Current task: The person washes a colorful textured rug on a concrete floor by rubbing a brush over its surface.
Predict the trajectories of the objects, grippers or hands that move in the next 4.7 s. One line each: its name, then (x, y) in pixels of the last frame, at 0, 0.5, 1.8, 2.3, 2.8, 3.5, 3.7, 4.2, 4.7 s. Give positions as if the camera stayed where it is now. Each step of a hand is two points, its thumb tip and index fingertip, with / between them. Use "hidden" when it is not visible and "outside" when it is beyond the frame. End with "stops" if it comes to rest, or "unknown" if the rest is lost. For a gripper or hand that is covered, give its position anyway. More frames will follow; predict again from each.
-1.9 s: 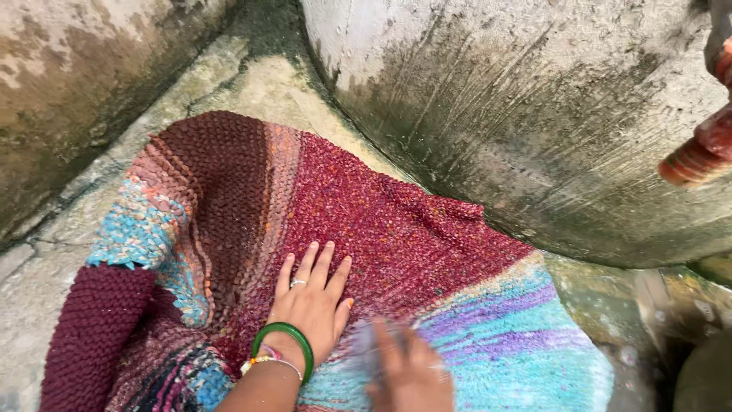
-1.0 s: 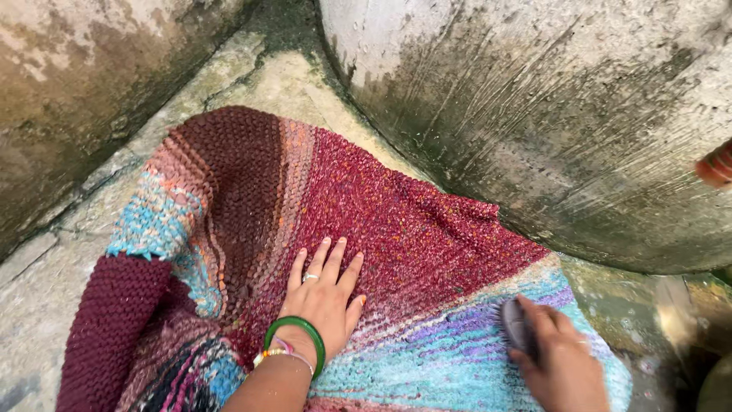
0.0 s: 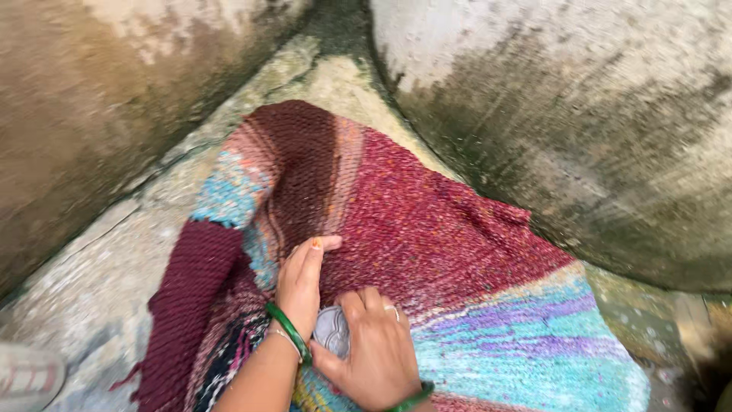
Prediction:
grey oval scrub brush: (333, 332) (496, 318) (583, 342) (459, 314) (555, 332) (511, 279) (455, 291) (517, 284) (531, 286)
left hand: (318, 242)/(334, 238) (369, 258)/(356, 242) (371, 265)/(363, 248) (367, 267)/(362, 245) (390, 295)/(394, 251) stops
right hand: (322, 345)/(354, 306) (465, 324)/(494, 306) (547, 316)/(585, 326) (444, 315)/(474, 300) (533, 343)/(575, 305) (487, 293)/(510, 267) (446, 299)/(474, 268) (494, 288)/(525, 265) (510, 290)/(540, 268)

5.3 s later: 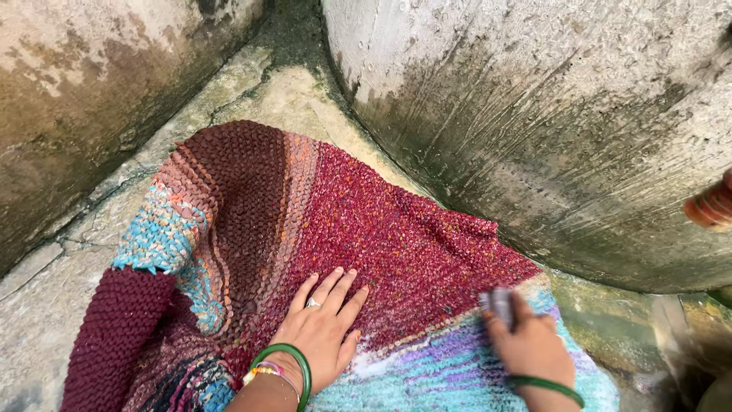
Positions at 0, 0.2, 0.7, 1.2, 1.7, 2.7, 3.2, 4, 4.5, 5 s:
grey oval scrub brush: (500, 311) (420, 334) (519, 310) (487, 316) (414, 345) (484, 305) (503, 288) (445, 317) (531, 303) (492, 332)
right hand: (480, 315)/(510, 291) (411, 344)/(434, 312) (499, 304)/(520, 303) (471, 324)/(485, 301) (408, 353)/(423, 318) (465, 308)/(492, 288) (482, 295)/(507, 266) (435, 321)/(467, 290) (503, 309)/(534, 286) (485, 341)/(496, 315)

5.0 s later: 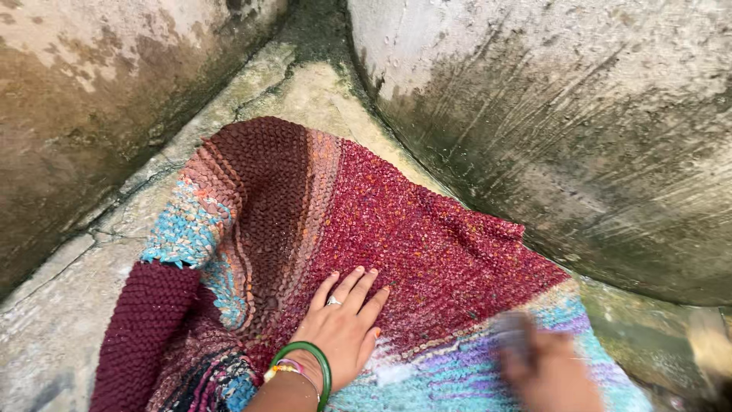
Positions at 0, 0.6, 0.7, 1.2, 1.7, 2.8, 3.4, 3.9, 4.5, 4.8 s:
grey oval scrub brush: (515, 336) (472, 315) (519, 294) (467, 293) (396, 363) (493, 310) (590, 304) (515, 305) (441, 336) (537, 305)
right hand: (507, 345)/(518, 319) (463, 333)/(476, 293) (497, 303)/(525, 272) (459, 307)/(485, 266) (400, 372)/(424, 316) (479, 314)/(506, 301) (560, 298)/(600, 291) (514, 311)/(526, 298) (440, 350)/(458, 312) (511, 307)/(550, 289)

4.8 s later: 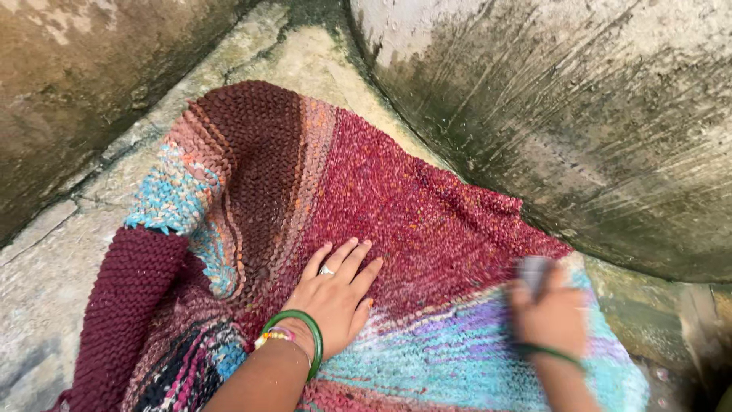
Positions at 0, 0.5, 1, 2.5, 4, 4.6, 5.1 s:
grey oval scrub brush: (533, 279) (576, 291) (433, 315) (322, 336) (480, 227) (374, 210) (366, 231)
left hand: (368, 303)/(376, 260) (367, 303)/(376, 260) (366, 300)/(376, 257) (263, 242)/(304, 242) (285, 252)/(318, 250) (288, 256)/(319, 247) (283, 251)/(310, 235)
right hand: (507, 282)/(547, 264) (552, 297)/(591, 277) (429, 326)/(459, 276) (310, 365)/(335, 311) (441, 228)/(480, 229) (346, 227)/(382, 208) (346, 248)/(382, 223)

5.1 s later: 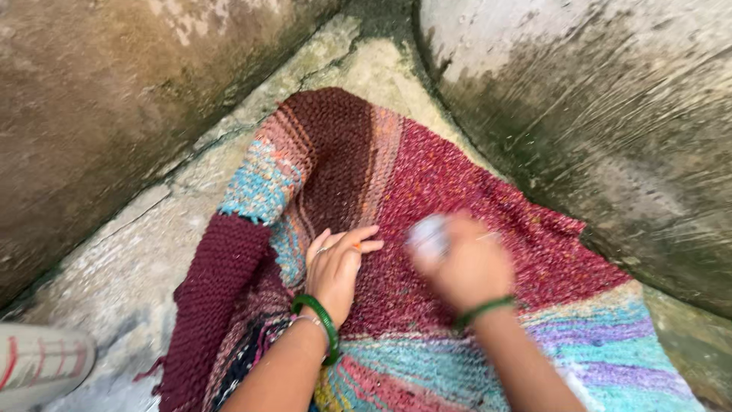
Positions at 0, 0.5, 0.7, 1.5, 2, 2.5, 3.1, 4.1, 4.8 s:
grey oval scrub brush: (430, 238) (414, 314) (534, 270) (489, 281) (539, 280) (623, 240) (635, 176) (543, 279) (484, 292)
left hand: (352, 250)/(375, 237) (357, 251)/(380, 238) (364, 253)/(382, 245) (384, 260)/(389, 252) (383, 252)/(390, 250) outside outside (619, 158)/(620, 145) (419, 293)/(417, 235)
right hand: (411, 253)/(445, 232) (404, 325)/(431, 301) (503, 267)/(544, 273) (470, 278)/(513, 282) (534, 256)/(554, 274) (691, 207)/(620, 181) (666, 207)/(621, 184) (556, 225)/(527, 228) (469, 302)/(505, 271)

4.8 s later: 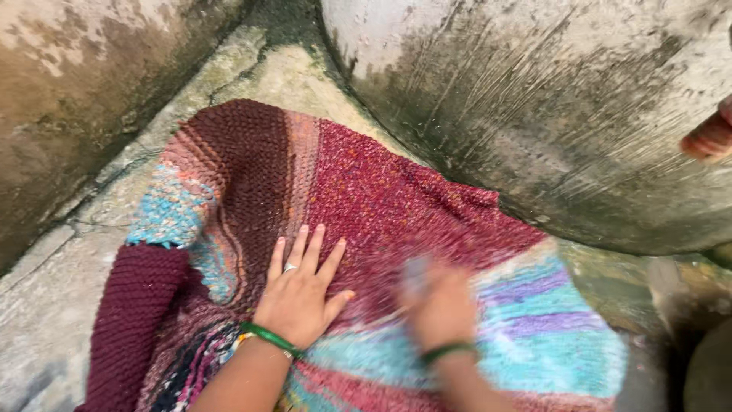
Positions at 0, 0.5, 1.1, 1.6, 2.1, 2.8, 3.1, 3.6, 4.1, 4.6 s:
grey oval scrub brush: (417, 279) (551, 293) (591, 320) (525, 273) (540, 268) (472, 281) (396, 306) (399, 308) (479, 306) (571, 277)
right hand: (405, 291)/(434, 257) (515, 287)/(549, 270) (557, 311)/(592, 294) (511, 287)/(531, 253) (528, 279)/(546, 253) (459, 297)/(483, 266) (398, 324)/(400, 279) (380, 341)/(408, 282) (472, 327)/(485, 298) (547, 292)/(565, 262)

